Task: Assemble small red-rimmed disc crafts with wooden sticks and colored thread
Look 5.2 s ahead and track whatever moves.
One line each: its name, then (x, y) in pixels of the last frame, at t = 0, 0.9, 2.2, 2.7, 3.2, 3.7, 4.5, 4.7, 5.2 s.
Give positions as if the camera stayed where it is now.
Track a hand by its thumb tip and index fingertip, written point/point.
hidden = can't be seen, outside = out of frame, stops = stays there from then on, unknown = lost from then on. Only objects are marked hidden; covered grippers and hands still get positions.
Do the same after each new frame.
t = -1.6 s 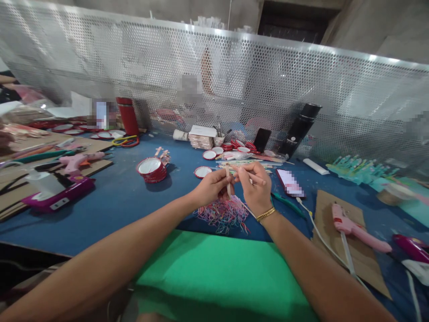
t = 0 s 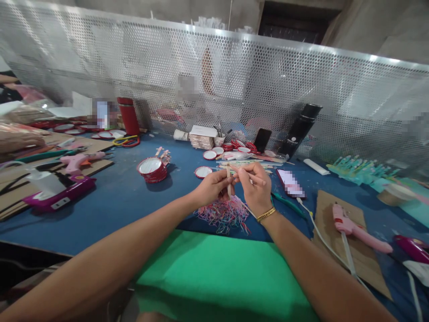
wooden craft stick: (229, 181) (225, 179) (225, 172) (224, 174) (225, 182) stops
wooden-handled threading tool: (253, 177) (252, 174) (249, 171) (247, 175) (248, 178) (248, 180) (243, 182) stops
left hand: (237, 178)/(233, 187) (233, 172)/(230, 182) (231, 167)/(228, 175) (230, 167)/(229, 176) (229, 174)/(226, 182) (230, 180)/(225, 186) (232, 181)/(224, 186) (231, 181)/(222, 186) (228, 182)/(223, 185)
right hand: (241, 169)/(239, 173) (243, 169)/(241, 167) (244, 167)/(241, 162) (241, 171)/(238, 166) (241, 172)/(239, 171) (239, 174)/(237, 171) (235, 176)/(232, 174) (234, 177)/(231, 175) (232, 177)/(228, 178)

